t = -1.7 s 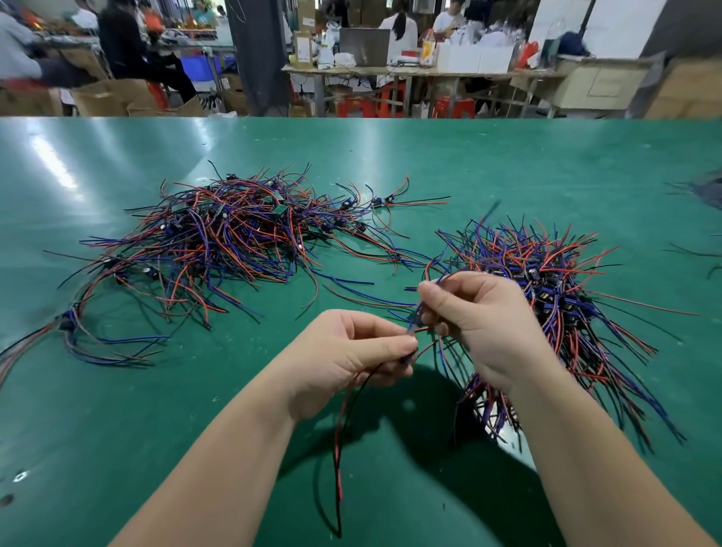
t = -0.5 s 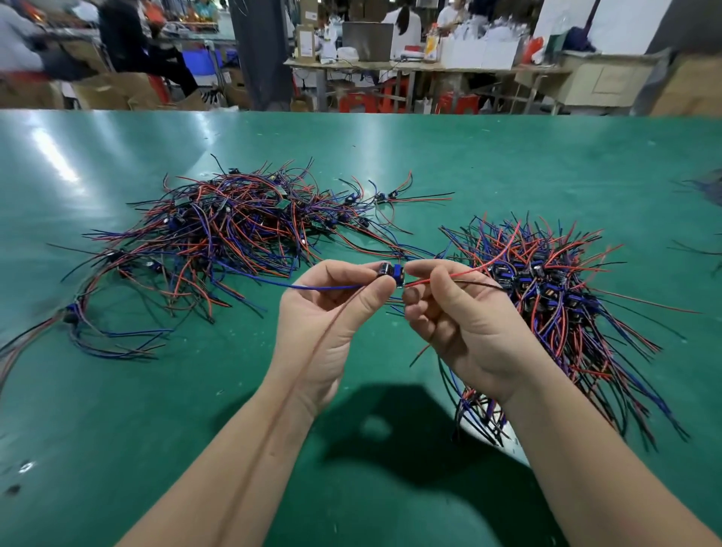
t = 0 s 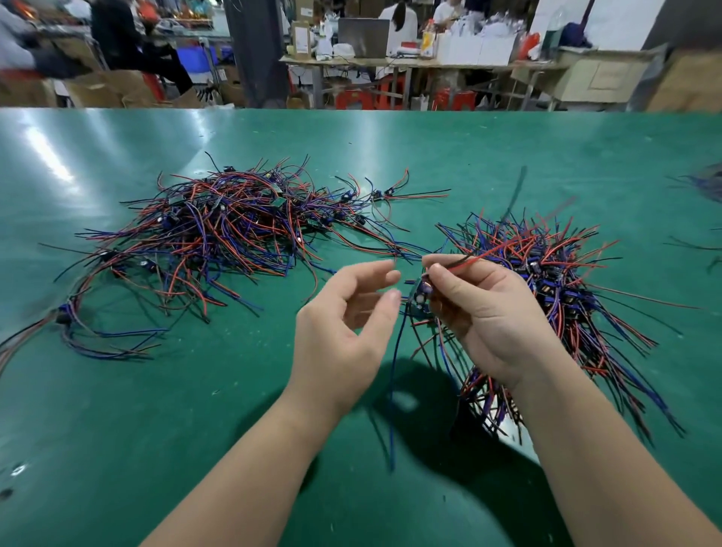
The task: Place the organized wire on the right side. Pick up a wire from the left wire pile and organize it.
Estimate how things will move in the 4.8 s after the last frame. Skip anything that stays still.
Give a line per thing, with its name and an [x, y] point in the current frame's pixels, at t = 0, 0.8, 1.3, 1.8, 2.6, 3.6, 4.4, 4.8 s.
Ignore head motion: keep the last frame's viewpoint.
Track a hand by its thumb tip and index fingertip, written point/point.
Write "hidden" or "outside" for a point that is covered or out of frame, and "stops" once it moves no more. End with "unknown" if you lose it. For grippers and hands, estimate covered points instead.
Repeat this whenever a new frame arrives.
small circuit module with colored wires: [421, 293] [440, 346] [415, 321] [414, 315] hidden hidden hidden hidden
small circuit module with colored wires: hidden hidden hidden hidden hidden [312, 262] [416, 249] [395, 268]
left hand: [398, 298]/[396, 272] [446, 347]/[455, 373] [414, 322]/[428, 339] [409, 318]/[418, 333] [318, 304]/[318, 277] [350, 289]/[352, 263] [337, 261]/[345, 246] [387, 286]/[384, 237]
right hand: [431, 275]/[423, 267] [527, 230]/[503, 234] [415, 298]/[418, 280] [423, 282]/[435, 276] [524, 249]/[532, 225] [478, 255]/[466, 242] [470, 238]/[450, 240] [451, 253]/[430, 252]

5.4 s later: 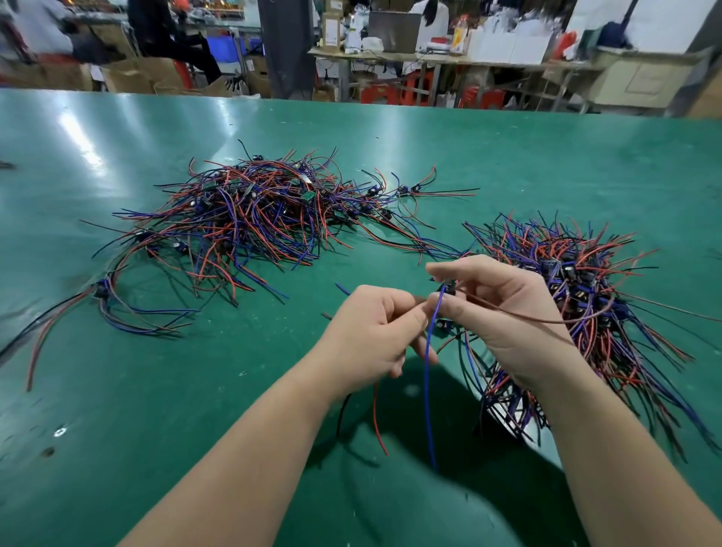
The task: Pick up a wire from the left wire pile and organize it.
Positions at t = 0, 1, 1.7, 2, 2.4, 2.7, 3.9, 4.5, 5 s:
small circuit module with colored wires: [444, 291] [457, 329] [413, 271] [427, 274] [458, 288] [444, 296] [383, 277] [508, 231] [556, 270]
left hand: [429, 301]/[430, 329] [456, 344]/[466, 351] [408, 268]/[404, 264] [440, 297]/[413, 280] [439, 295]/[431, 289] [460, 308]/[445, 295] [393, 262]/[381, 273] [390, 252]/[446, 283] [345, 275]/[352, 272]
right hand: [429, 307]/[426, 275] [467, 274]/[465, 272] [429, 315]/[424, 285] [451, 276]/[445, 269] [483, 261]/[479, 245] [454, 276]/[452, 263] [429, 279]/[469, 216] [481, 247]/[491, 215] [543, 271]/[554, 254]

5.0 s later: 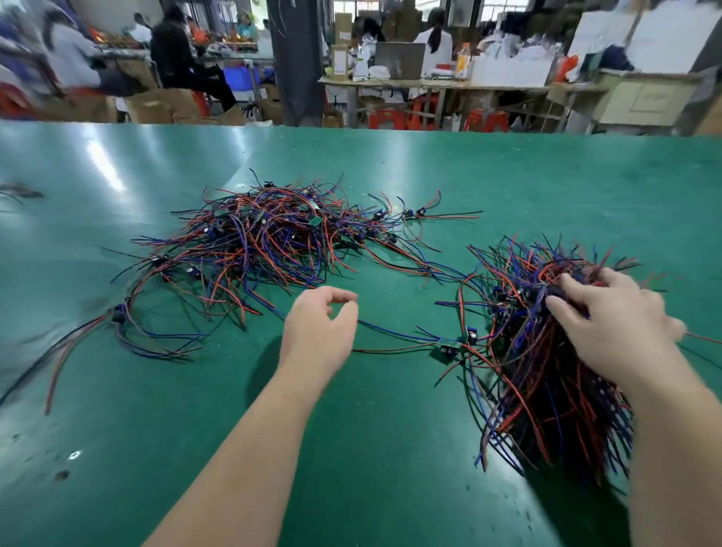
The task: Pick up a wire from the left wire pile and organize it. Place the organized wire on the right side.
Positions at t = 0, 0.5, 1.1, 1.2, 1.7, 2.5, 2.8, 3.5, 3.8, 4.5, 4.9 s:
small circuit module with colored wires: hidden hidden hidden [252, 245] [251, 240] [313, 180] [456, 274] [545, 274] [574, 279] [616, 286] [635, 287]
small green circuit board with colored wires: [447, 352] [447, 352] [447, 352] [446, 355] [445, 371] [476, 373] [476, 373] [476, 373] [476, 369] [406, 259] [441, 293]
left hand: [348, 299]/[355, 296] [295, 271]/[268, 220] [251, 269]/[261, 268] [248, 253]/[259, 246] [259, 256]/[262, 252] [327, 273]/[345, 253] [412, 356]/[443, 356] [405, 369]/[447, 330] [482, 371]/[474, 338] [402, 253]/[410, 273] [445, 280]/[446, 286]
right hand: [543, 295]/[555, 277] [476, 284]/[468, 265] [453, 301]/[440, 301] [434, 320]/[421, 309] [442, 339]/[478, 371] [445, 334]/[435, 326] [464, 300]/[431, 298] [555, 254]/[571, 252] [583, 251]/[586, 246] [646, 261]/[603, 236] [654, 263]/[618, 233]

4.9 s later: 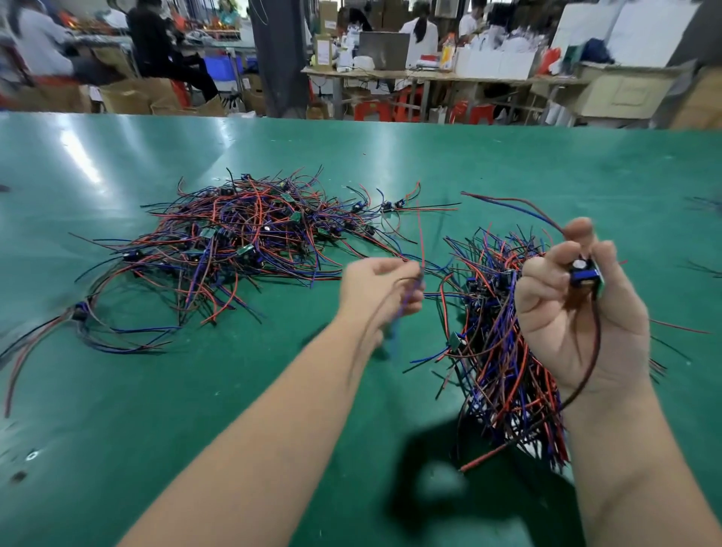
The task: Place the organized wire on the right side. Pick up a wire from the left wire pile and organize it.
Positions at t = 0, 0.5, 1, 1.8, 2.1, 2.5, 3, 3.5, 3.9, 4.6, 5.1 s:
small circuit module with colored wires: [584, 275] [592, 276] [538, 277] [415, 317] [414, 334] [421, 329] [419, 346] [388, 284] [435, 304] [404, 391] [398, 323]
small green circuit board with colored wires: [411, 284] [469, 322] [455, 329] stops
left hand: [418, 271]/[418, 278] [479, 316]/[474, 307] [410, 289]/[408, 272] [414, 322]/[422, 321] [415, 317]/[429, 338] [431, 338]/[430, 352] [430, 342]/[440, 346] [415, 303]/[387, 277] [393, 326]/[425, 311] [431, 406]/[410, 390] [388, 284]/[426, 327]
right hand: [600, 251]/[571, 223] [576, 230]/[573, 222] [532, 232]/[546, 254] [417, 305]/[408, 299] [414, 313]/[410, 292] [415, 306]/[412, 304] [517, 259]/[515, 250] [419, 320]/[405, 301] [447, 283]/[431, 290] [518, 255]/[492, 255] [392, 333]/[390, 315]

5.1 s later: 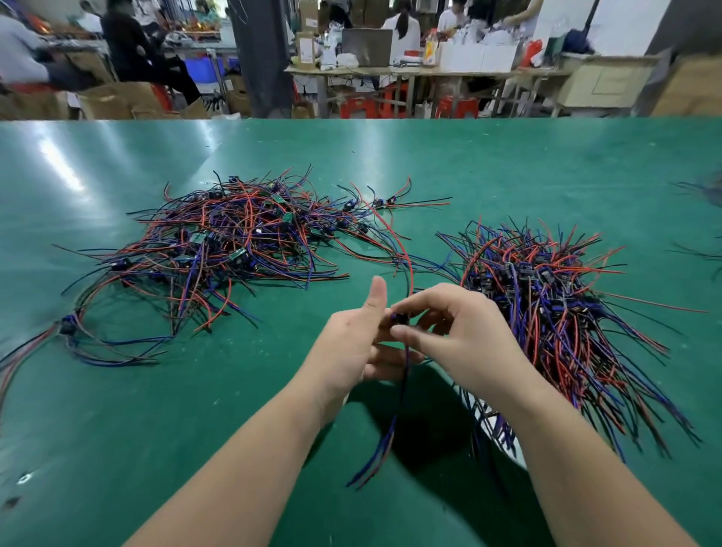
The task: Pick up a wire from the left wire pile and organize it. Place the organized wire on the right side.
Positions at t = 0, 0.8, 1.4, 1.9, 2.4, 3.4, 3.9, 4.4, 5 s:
small circuit module with colored wires: [398, 321] [547, 289] stops
small circuit module with colored wires: hidden hidden hidden [236, 272] [327, 232] [411, 321] [435, 375] [429, 394] [422, 362]
left hand: [387, 282]/[426, 324] [267, 305]/[248, 280] [271, 278]/[263, 269] [286, 293]/[266, 283] [331, 251]/[313, 227] [413, 318]/[417, 322] [442, 385]/[432, 381] [440, 404]/[428, 397] [425, 365]/[439, 360]
right hand: [392, 332]/[389, 314] [574, 274]/[564, 261] [522, 264]/[503, 242] [499, 268]/[481, 253] [429, 301]/[412, 289] [413, 304]/[416, 288] [464, 274]/[456, 271] [478, 266]/[459, 257] [476, 259]/[457, 252]

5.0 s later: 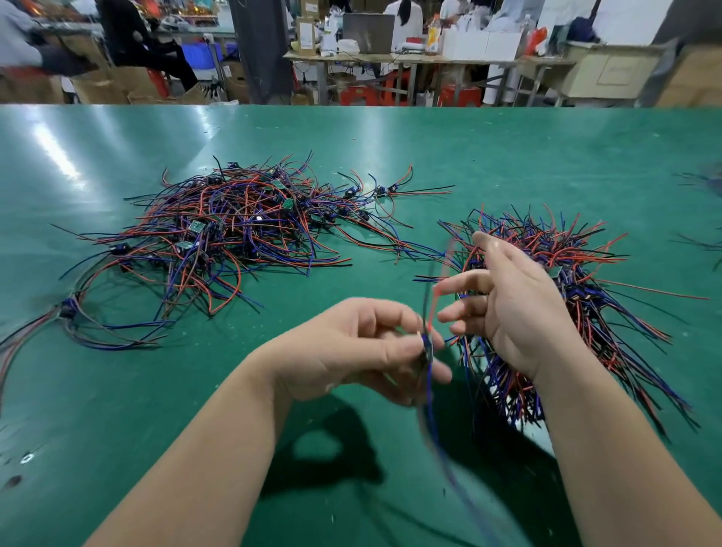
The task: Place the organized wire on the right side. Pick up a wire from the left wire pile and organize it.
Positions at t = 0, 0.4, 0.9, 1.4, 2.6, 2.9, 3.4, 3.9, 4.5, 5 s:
small circuit module with colored wires: [425, 344] [396, 279] [434, 308] [498, 390] [577, 234] [545, 257] hidden hidden hidden hidden
small circuit module with colored wires: hidden hidden hidden hidden hidden [202, 267] [330, 186] [487, 235] [414, 285] [421, 289]
left hand: [428, 347]/[443, 342] [413, 292]/[392, 277] [426, 303]/[429, 300] [495, 404]/[487, 389] [283, 262]/[276, 237] [246, 295]/[230, 283] [310, 234]/[314, 217] [413, 305]/[422, 307] [413, 293]/[408, 262] [430, 303]/[438, 316]
right hand: [480, 243]/[460, 237] [426, 292]/[413, 278] [432, 274]/[425, 281] [506, 234]/[510, 240] [561, 225]/[582, 215] [540, 249]/[534, 248] [449, 259]/[441, 253] [497, 223]/[454, 227] [414, 267]/[388, 294] [427, 272]/[412, 280]

